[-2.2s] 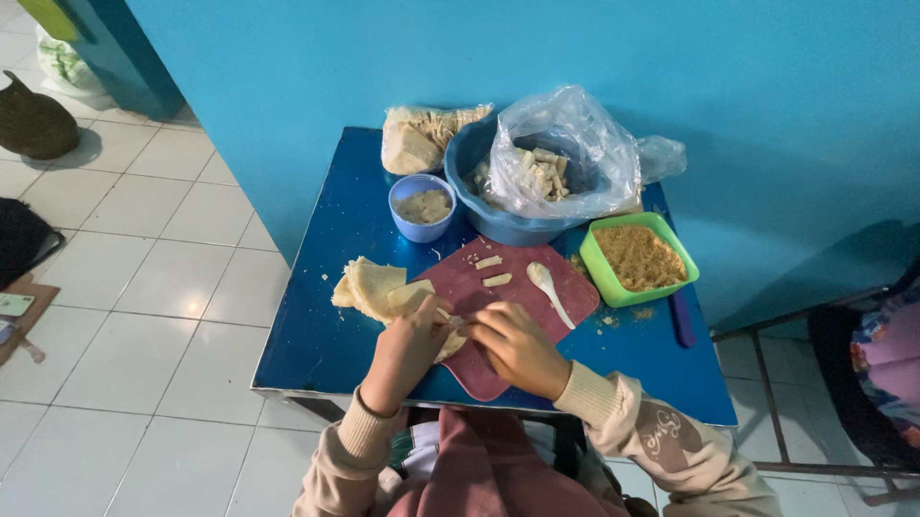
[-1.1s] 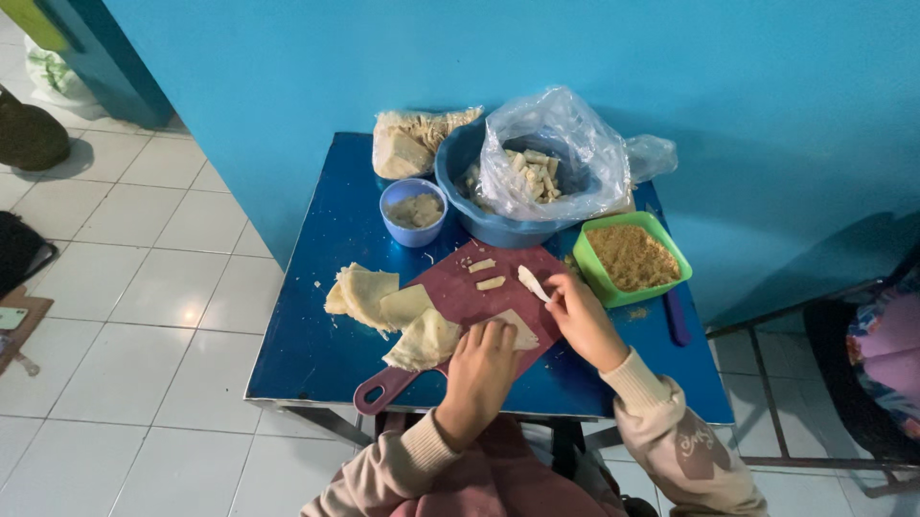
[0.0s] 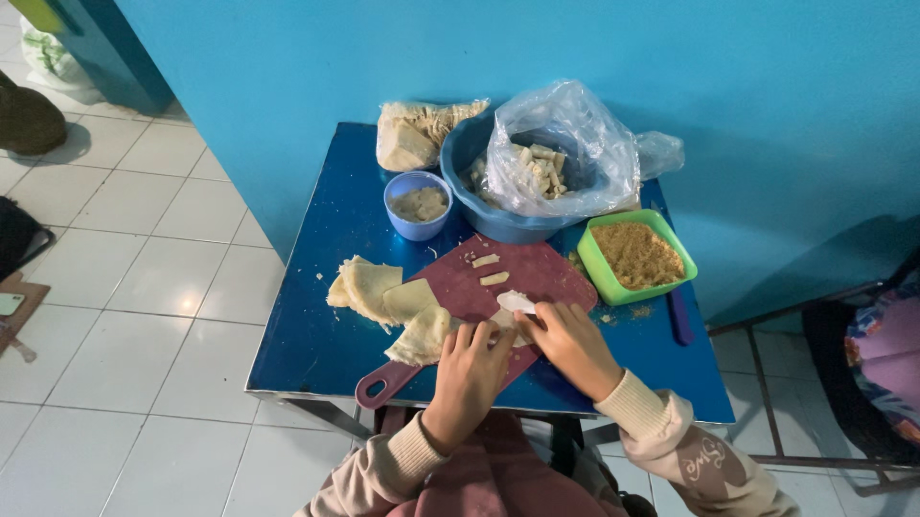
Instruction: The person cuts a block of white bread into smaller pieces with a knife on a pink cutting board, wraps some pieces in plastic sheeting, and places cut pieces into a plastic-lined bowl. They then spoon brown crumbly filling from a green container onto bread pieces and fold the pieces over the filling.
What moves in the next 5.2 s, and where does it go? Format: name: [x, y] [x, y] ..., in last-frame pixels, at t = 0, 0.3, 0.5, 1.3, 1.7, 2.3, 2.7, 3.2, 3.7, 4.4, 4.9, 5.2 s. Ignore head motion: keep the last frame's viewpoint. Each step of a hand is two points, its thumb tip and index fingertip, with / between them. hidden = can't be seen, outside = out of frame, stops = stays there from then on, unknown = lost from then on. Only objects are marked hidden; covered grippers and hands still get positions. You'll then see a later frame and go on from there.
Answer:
white plastic spoon: [529, 307] [553, 278] [547, 286] stops
left hand: [505, 355]/[515, 326] [506, 356]/[513, 332] [497, 357]/[511, 331] [490, 329]/[480, 325] [489, 329]/[482, 323] [498, 344]/[484, 320] [500, 344]/[483, 318] [506, 344]/[496, 329] [507, 342]/[503, 333] [498, 351]/[497, 339] [499, 323]/[491, 321] [499, 322]/[497, 317]
right hand: [532, 329]/[516, 310] [565, 301]/[554, 288] [555, 302]/[553, 296] [631, 275]/[637, 276] [634, 259]/[633, 268] [498, 334]/[499, 329] [513, 334]/[512, 323] [531, 335]/[539, 326] [521, 329]/[523, 317] [510, 351]/[510, 335] [513, 330]/[510, 324] [514, 330]/[512, 321]

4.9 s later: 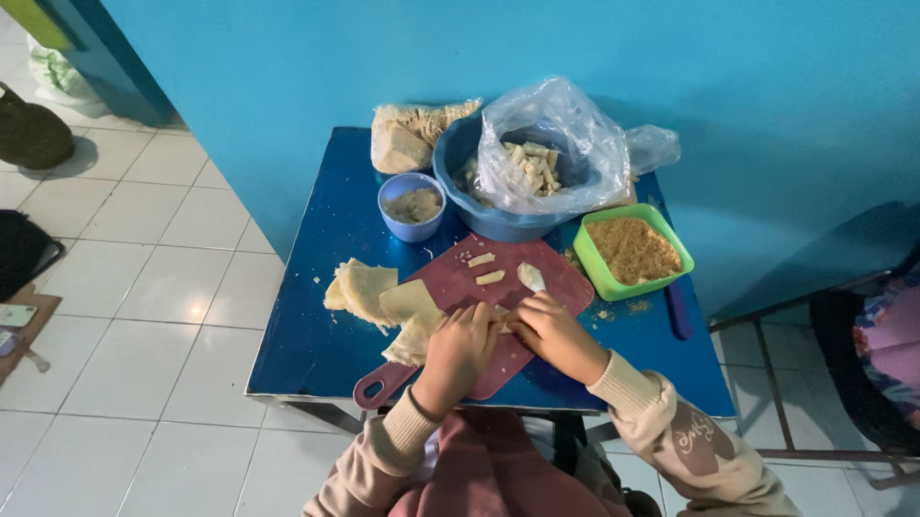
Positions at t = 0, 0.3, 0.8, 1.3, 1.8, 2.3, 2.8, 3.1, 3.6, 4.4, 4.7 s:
white plastic spoon: [536, 284] [536, 284] [536, 284] [536, 284] [536, 284] [536, 284] [536, 284] [536, 284] [536, 284] [528, 304] [521, 316]
thin pale pastry wrapper: [503, 317] [504, 326] [501, 328] [501, 311] [490, 306] [491, 280] stops
thin pale pastry wrapper: hidden hidden hidden hidden hidden [452, 327] [452, 331] [455, 330] [440, 298] [503, 335] [496, 334]
left hand: [498, 321]/[491, 320] [499, 321]/[497, 316] [498, 335]/[499, 314] [492, 332]/[498, 317] [476, 315]/[477, 278] [458, 343]/[450, 327] [451, 337]/[445, 334] [456, 330]/[450, 329] [437, 289]/[430, 288] [504, 368]/[514, 346] [505, 368]/[514, 346]
right hand: [513, 328]/[510, 322] [514, 329]/[511, 319] [514, 338]/[510, 321] [513, 329]/[511, 312] [505, 316]/[497, 284] [520, 303]/[495, 286] [489, 340]/[476, 331] [490, 338]/[475, 332] [517, 312]/[503, 300] [550, 327]/[527, 310] [534, 340]/[518, 319]

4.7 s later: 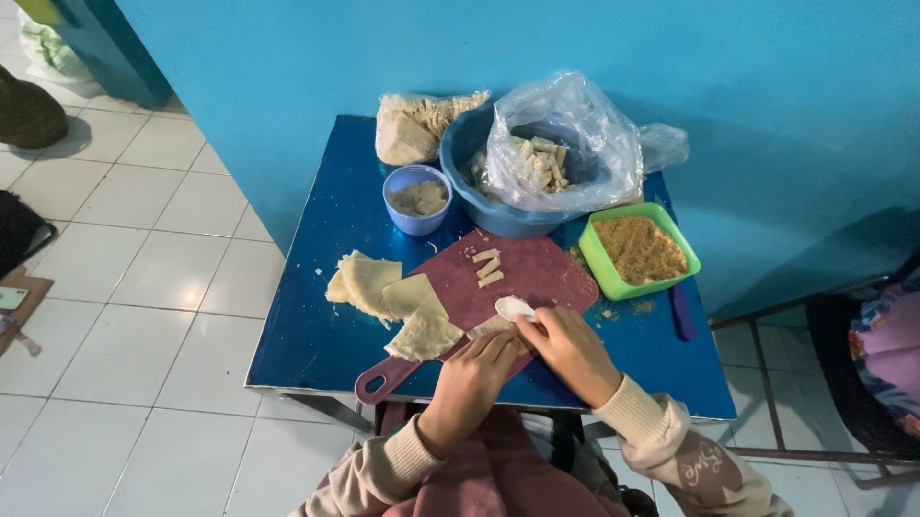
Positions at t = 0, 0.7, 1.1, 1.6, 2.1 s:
white plastic spoon: [525, 313] [543, 276] [543, 280] stops
left hand: [505, 365]/[516, 343] [507, 363]/[517, 343] [474, 337]/[471, 315] [486, 334]/[474, 324] [482, 337]/[474, 322]
right hand: [535, 337]/[519, 315] [549, 297]/[552, 286] [548, 294]/[553, 289] [618, 271]/[615, 259] [629, 257]/[628, 260]

